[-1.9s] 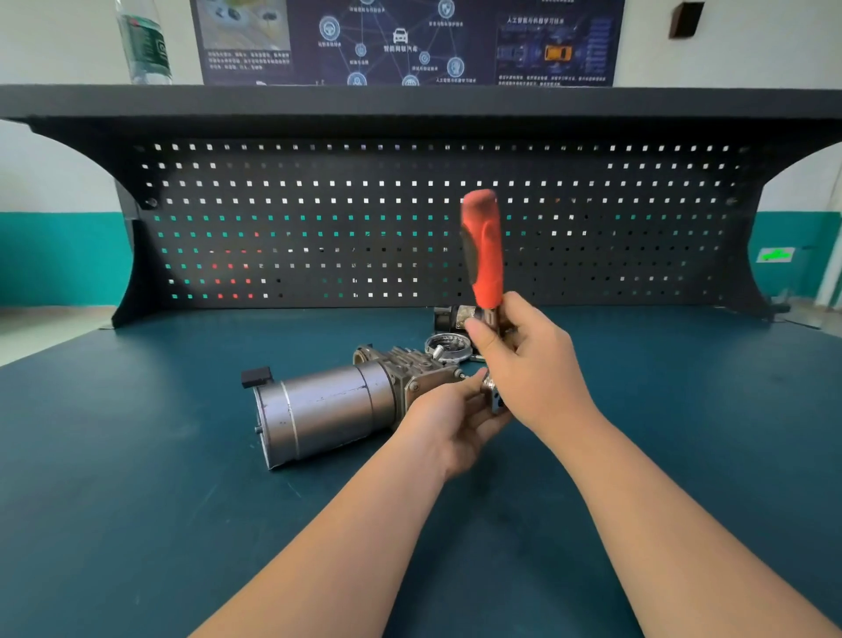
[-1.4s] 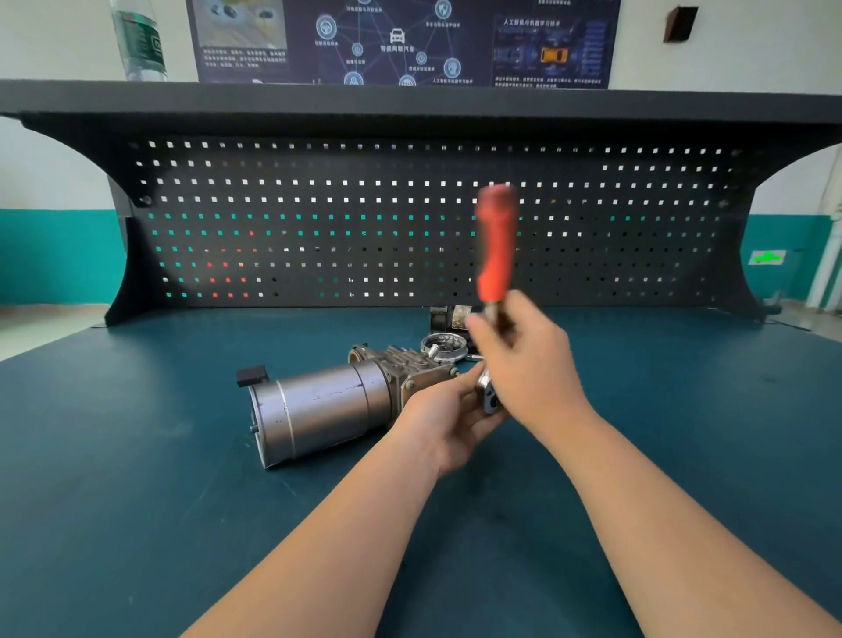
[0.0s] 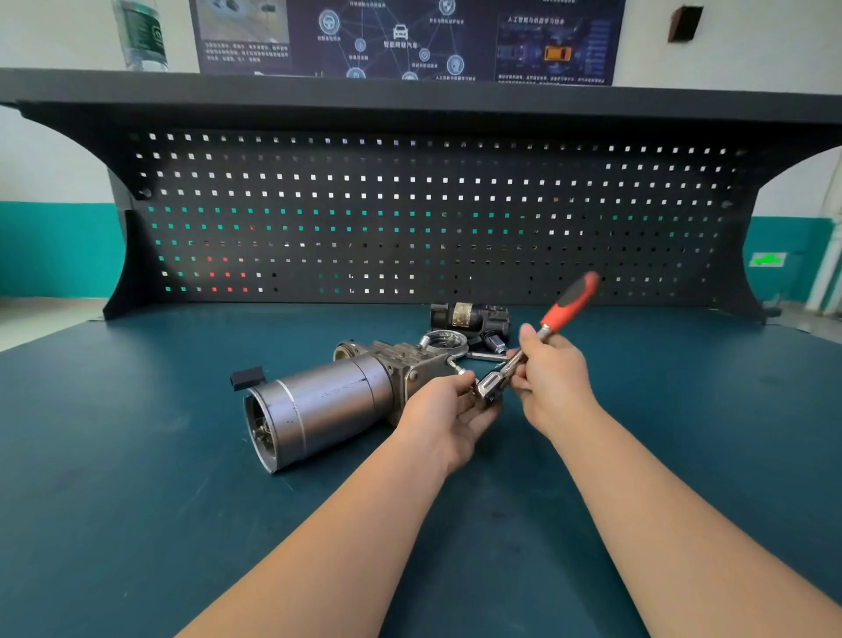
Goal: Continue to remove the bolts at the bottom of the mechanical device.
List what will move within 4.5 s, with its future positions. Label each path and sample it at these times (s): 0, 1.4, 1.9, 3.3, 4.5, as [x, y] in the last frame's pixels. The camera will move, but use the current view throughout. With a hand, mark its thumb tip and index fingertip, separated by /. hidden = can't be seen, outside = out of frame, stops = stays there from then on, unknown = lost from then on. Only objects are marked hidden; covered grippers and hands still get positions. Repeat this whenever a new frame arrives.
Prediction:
ratchet wrench with red and black handle: [541, 337] [532, 309] [465, 314] [524, 303] [541, 338]
silver cylindrical motor with gear housing: [349, 399] [332, 425] stops
left hand: [481, 381]/[487, 383] [452, 381]/[462, 386] [489, 375]/[507, 384] [490, 373]/[498, 381] [489, 388]/[498, 387]
right hand: [522, 329]/[521, 340] [516, 306]/[511, 328] [454, 330]/[466, 341] [504, 303]/[501, 321] [525, 328]/[517, 345]

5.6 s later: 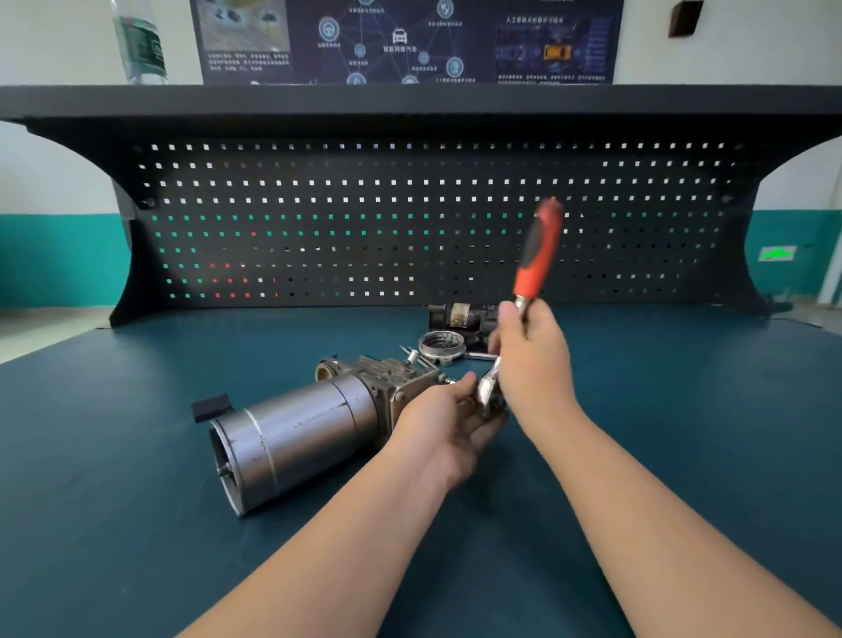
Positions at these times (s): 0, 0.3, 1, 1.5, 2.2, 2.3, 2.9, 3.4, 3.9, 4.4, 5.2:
ratchet wrench with red and black handle: [522, 303] [513, 299] [483, 290] [533, 340] [527, 309] [476, 296] [492, 292] [532, 333] [517, 388] [532, 329] [520, 374]
right hand: [504, 303]/[496, 324] [496, 294]/[489, 317] [466, 306]/[472, 325] [519, 328]/[510, 341] [509, 303]/[502, 319] [460, 317]/[463, 330] [472, 304]/[476, 323] [514, 325]/[506, 334] [526, 360]/[516, 366] [521, 321]/[511, 334] [520, 355]/[514, 360]

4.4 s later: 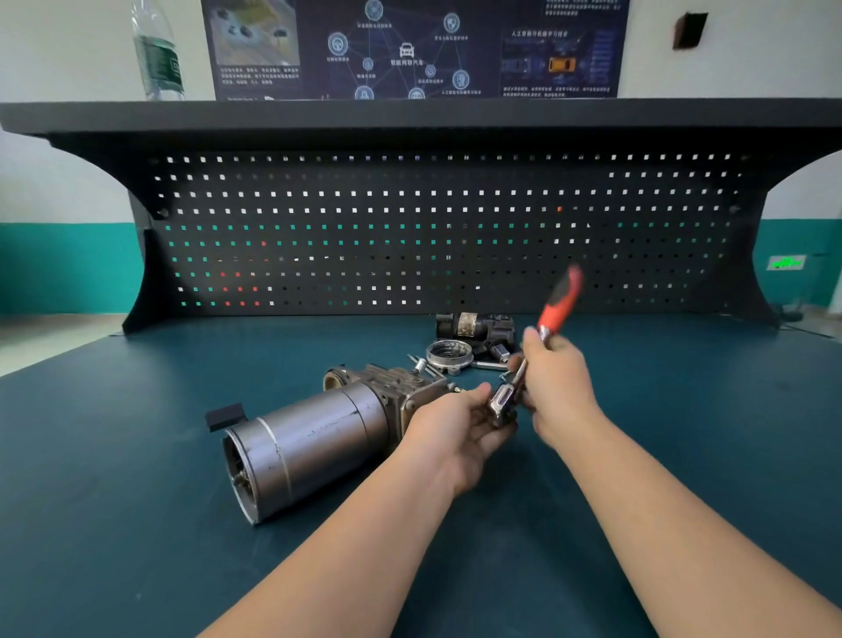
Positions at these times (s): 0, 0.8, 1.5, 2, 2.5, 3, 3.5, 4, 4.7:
ratchet wrench with red and black handle: [541, 339] [529, 384] [541, 351] [528, 388] [525, 315] [452, 328] [536, 359] [526, 320] [537, 335]
left hand: [495, 392]/[505, 396] [496, 390]/[504, 398] [494, 397]/[502, 399] [500, 398]/[505, 402] [498, 401]/[508, 398] [484, 369]/[493, 364] [498, 395]/[503, 398] [485, 393]/[496, 393] [490, 391]/[499, 394]
right hand: [529, 331]/[520, 344] [528, 365]/[523, 370] [527, 339]/[517, 351] [527, 365]/[521, 371] [508, 314]/[502, 333] [445, 344]/[453, 352] [529, 343]/[520, 352] [509, 317]/[502, 337] [527, 326]/[516, 341]

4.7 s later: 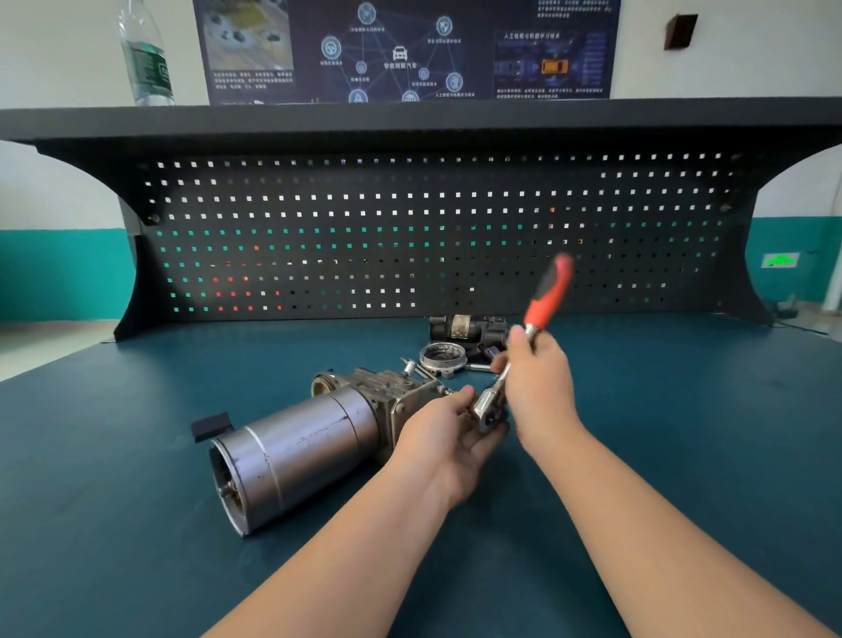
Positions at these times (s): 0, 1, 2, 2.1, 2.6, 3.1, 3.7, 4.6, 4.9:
ratchet wrench with red and black handle: [528, 337] [526, 326] [526, 351] [535, 355] [570, 359] [598, 394] [492, 354] [528, 340] [535, 333]
silver cylindrical motor with gear housing: [324, 439] [322, 438] [323, 438] [323, 438] [323, 438] [323, 438] [339, 432] [374, 414] [375, 416]
left hand: [481, 394]/[490, 397] [489, 388]/[493, 399] [457, 389]/[468, 391] [464, 393]/[474, 392] [478, 395]/[492, 390] [461, 377]/[469, 373] [379, 407]/[357, 376] [410, 391]/[407, 356] [392, 375]/[420, 372]
right hand: [517, 328]/[506, 343] [512, 323]/[502, 337] [515, 343]/[505, 352] [527, 344]/[520, 353] [572, 351]/[571, 348] [585, 382]/[591, 378] [473, 341]/[473, 352] [508, 329]/[508, 346] [516, 321]/[512, 340]

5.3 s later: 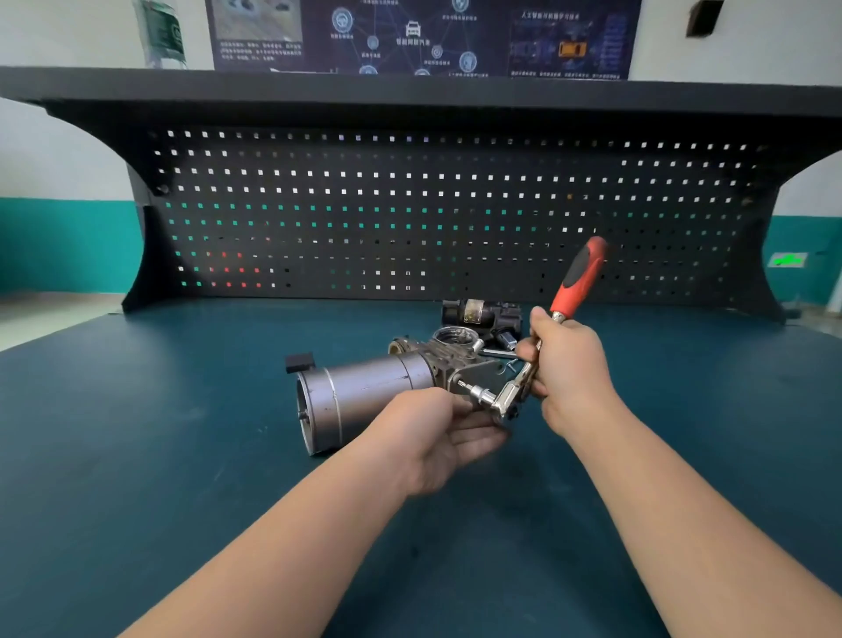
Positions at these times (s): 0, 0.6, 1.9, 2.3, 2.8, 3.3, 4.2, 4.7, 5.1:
ratchet wrench with red and black handle: [553, 325] [550, 390] [434, 338] [553, 345] [526, 301] [462, 318] [517, 293] [471, 296] [546, 357]
left hand: [472, 411]/[499, 406] [472, 393]/[502, 400] [487, 368]/[508, 359] [502, 382]/[503, 386] [499, 385]/[510, 384] [491, 367]/[512, 359] [493, 373]/[504, 374] [498, 373]/[515, 374] [501, 380]/[503, 383]
right hand: [535, 311]/[533, 329] [552, 364]/[543, 361] [435, 351]/[441, 351] [540, 324]/[535, 336] [502, 302]/[504, 326] [452, 333]/[459, 337] [494, 291]/[498, 313] [459, 309]/[466, 326] [543, 339]/[531, 350]

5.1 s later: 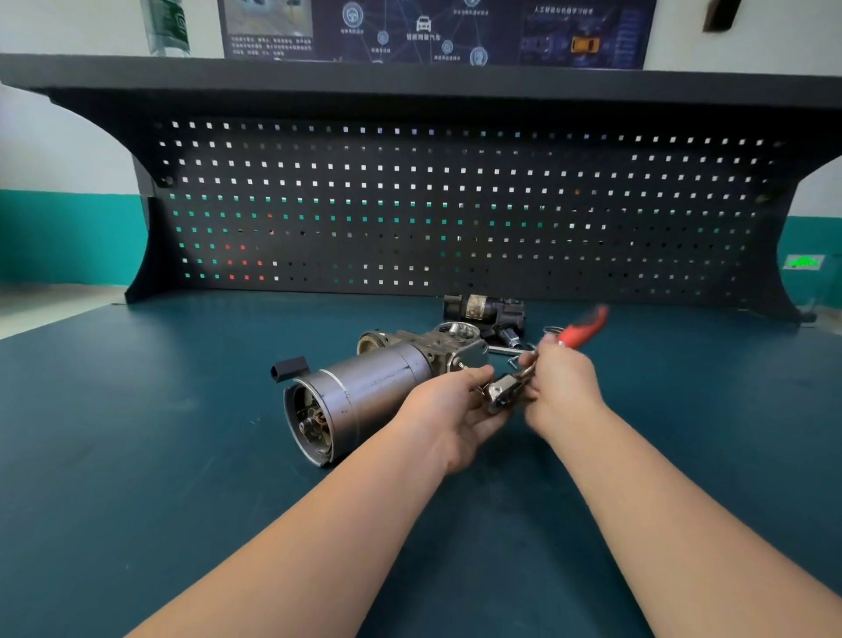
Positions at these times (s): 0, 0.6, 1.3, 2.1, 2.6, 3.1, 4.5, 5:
ratchet wrench with red and black handle: [547, 354] [542, 354] [561, 342] [537, 285] [548, 343] [550, 356] [555, 332] [549, 304]
left hand: [499, 376]/[501, 380] [502, 375]/[506, 378] [495, 381]/[502, 380] [502, 368]/[511, 375] [499, 376]/[505, 379] [501, 376]/[508, 381] [499, 370]/[508, 374] [508, 379]/[521, 385]
right hand: [544, 335]/[531, 346] [541, 326]/[532, 338] [549, 325]/[544, 337] [511, 284]/[510, 308] [537, 323]/[531, 338] [539, 334]/[536, 346] [539, 315]/[538, 327] [531, 294]/[523, 315]

